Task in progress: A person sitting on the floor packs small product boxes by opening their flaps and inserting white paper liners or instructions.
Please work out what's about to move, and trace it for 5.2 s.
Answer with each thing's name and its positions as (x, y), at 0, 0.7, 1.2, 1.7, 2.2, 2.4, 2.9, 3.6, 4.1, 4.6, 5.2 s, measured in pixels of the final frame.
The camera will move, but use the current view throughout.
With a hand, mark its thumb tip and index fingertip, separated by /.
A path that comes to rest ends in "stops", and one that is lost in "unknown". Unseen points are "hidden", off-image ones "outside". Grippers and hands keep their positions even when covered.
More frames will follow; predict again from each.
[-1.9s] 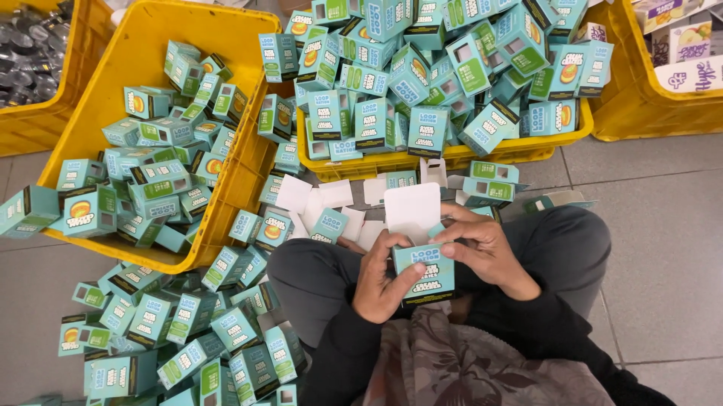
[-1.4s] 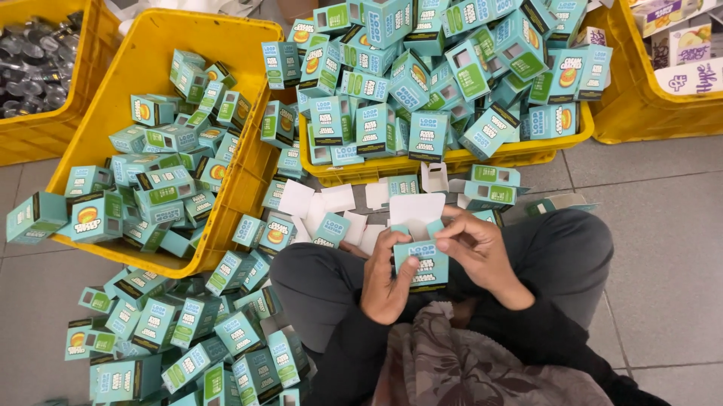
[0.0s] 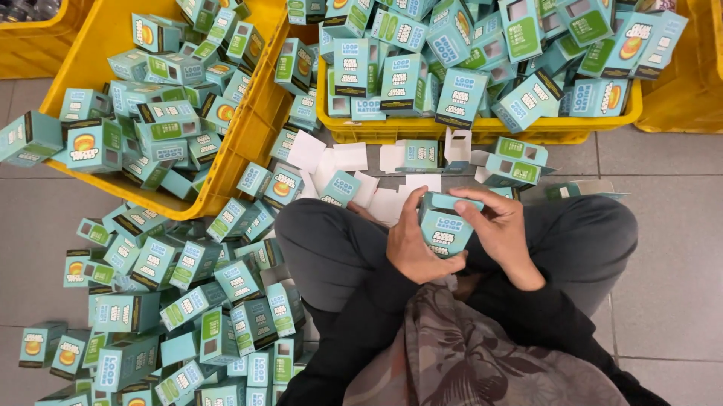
teal product box: (446, 226) (437, 221) (435, 220) (432, 223) (293, 159) (165, 118) (163, 178) stops
teal product box: (340, 188) (340, 188) (340, 188) (340, 188) (340, 188) (340, 188) (340, 188) (359, 177) (410, 197) (412, 193) (420, 196)
left hand: (462, 256)/(424, 186) (457, 243)/(416, 183) (460, 240)/(426, 181) (462, 242)/(423, 198) (313, 150)/(283, 135) (175, 116)/(133, 139) (288, 130)/(282, 113) (353, 192)/(343, 171) (387, 211)/(393, 166) (430, 210)/(405, 189) (418, 215)/(412, 186)
right hand: (452, 207)/(451, 195) (450, 205)/(443, 195) (443, 218)/(445, 191) (437, 218)/(437, 204) (458, 226)/(451, 218) (457, 229)/(450, 218) (453, 230)/(448, 218) (451, 226)/(447, 213) (423, 241)/(439, 183) (432, 232)/(433, 196) (424, 219)/(431, 188)

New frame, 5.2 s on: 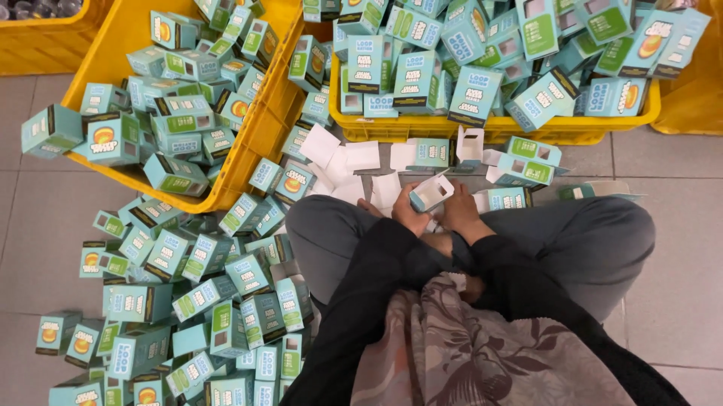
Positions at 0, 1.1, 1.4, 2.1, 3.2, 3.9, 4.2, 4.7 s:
teal product box: (430, 193) (446, 215) (463, 228) (451, 218) (443, 190) (441, 197) (450, 192) (451, 192)
white paper liner: hidden (460, 201) hidden hidden (486, 178) (445, 199) hidden hidden
left hand: (428, 213)/(423, 185) (423, 230)/(432, 197) (439, 239)/(445, 197) (439, 225)/(438, 206) (438, 208)/(420, 181) (436, 206)/(431, 180) stops
right hand: (434, 218)/(442, 187) (463, 177)/(443, 195) (464, 183)/(445, 196) (457, 189)/(456, 181) (487, 192)/(494, 166) (461, 198)/(443, 185) (452, 196)/(442, 193) (437, 194)/(437, 203)

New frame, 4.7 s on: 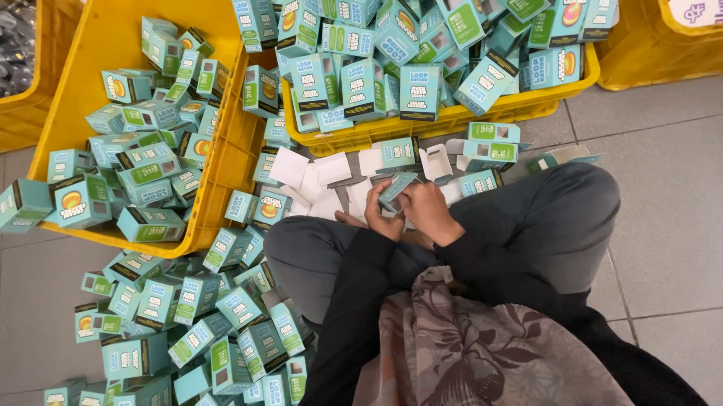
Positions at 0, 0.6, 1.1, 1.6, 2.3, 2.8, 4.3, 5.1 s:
teal product box: (396, 191) (398, 190) (416, 202) (418, 206) (424, 213) (425, 203) (411, 200) (417, 201)
left hand: (405, 202)/(390, 182) (405, 205)/(383, 181) (427, 197)/(400, 181) (419, 198)/(402, 173) (423, 199)/(416, 192) (449, 221)/(404, 185) (431, 214)/(378, 172) (433, 217)/(404, 179)
right hand: (400, 194)/(402, 201) (403, 204)/(389, 188) (426, 199)/(429, 169) (429, 194)/(424, 184) (430, 194)/(437, 189) (433, 190)/(432, 186) (417, 180)/(410, 177) (417, 192)/(414, 182)

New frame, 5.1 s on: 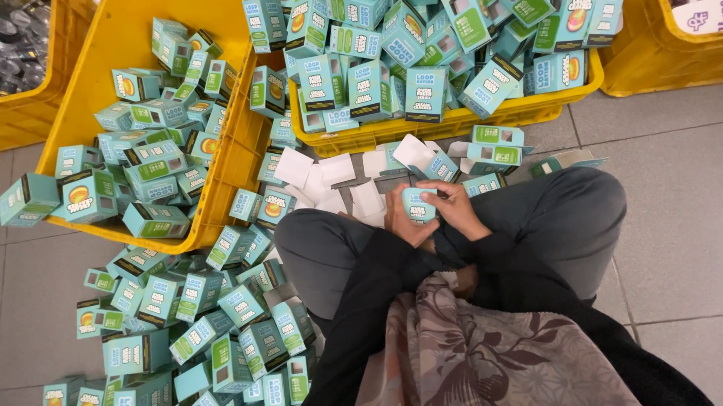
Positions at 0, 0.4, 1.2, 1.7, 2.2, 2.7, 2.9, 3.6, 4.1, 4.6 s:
teal product box: (419, 204) (416, 203) (414, 202) (417, 203) (410, 200) (146, 181) (120, 193) (194, 188) stops
teal product box: (439, 167) (439, 167) (439, 167) (439, 167) (439, 167) (439, 167) (439, 167) (435, 168) (418, 176) (345, 177)
left hand: (435, 220)/(407, 182) (434, 216)/(402, 179) (436, 213)/(397, 178) (437, 219)/(406, 183) (435, 209)/(392, 177) (171, 184)/(99, 195) (152, 193)/(83, 203) (189, 186)/(171, 188) (414, 205)/(385, 172) (369, 179)/(323, 169)
right hand: (420, 194)/(417, 185) (418, 195)/(418, 183) (414, 200)/(423, 179) (417, 199)/(422, 188) (432, 190)/(427, 180) (421, 209)/(418, 198) (420, 211)/(417, 200) (428, 187)/(445, 149) (410, 193)/(435, 161) (403, 204)/(399, 193)

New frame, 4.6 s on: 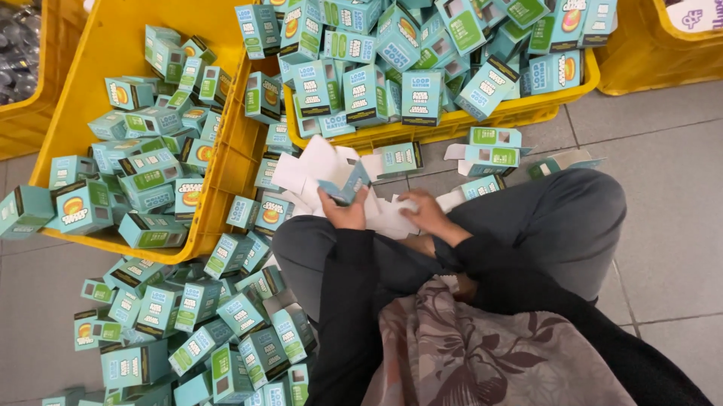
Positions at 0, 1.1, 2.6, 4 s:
teal product box: (343, 185) (368, 183) (426, 233) (399, 189)
white paper liner: (400, 212) (434, 170) hidden (416, 191)
left hand: (367, 185)/(321, 176) (375, 202)/(357, 181) (418, 250)/(428, 221) (402, 199)/(394, 186)
right hand: (402, 210)/(398, 199) (434, 185)/(438, 172) (442, 197)/(443, 188) (417, 193)/(414, 185)

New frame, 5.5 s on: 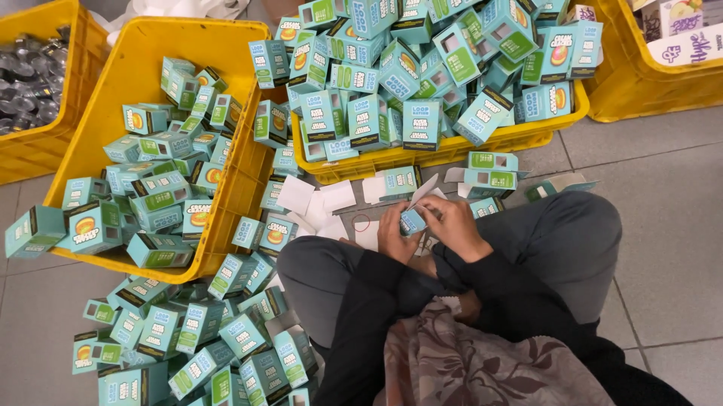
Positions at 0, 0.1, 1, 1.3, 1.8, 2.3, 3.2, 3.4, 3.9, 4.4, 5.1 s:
teal product box: (413, 219) (414, 218) (417, 221) (419, 221) (423, 222) (426, 226) (424, 230) (425, 231) (424, 232) (422, 234) (429, 238)
left hand: (423, 228)/(409, 204) (425, 229)/(409, 203) (433, 233)/(414, 207) (434, 236)/(413, 205) (432, 236)/(414, 206) (432, 240)/(414, 206) (426, 217)/(414, 207) (425, 216)/(416, 213) (422, 219)/(414, 215) (423, 220)/(387, 199) (431, 220)/(422, 222)
right hand: (422, 210)/(417, 206) (424, 210)/(416, 204) (431, 214)/(416, 212) (434, 217)/(417, 213) (429, 221)/(422, 217) (431, 220)/(422, 216) (427, 206)/(422, 203) (429, 207)/(424, 210) (427, 210)/(428, 203) (426, 212)/(427, 210) (428, 210)/(435, 220)

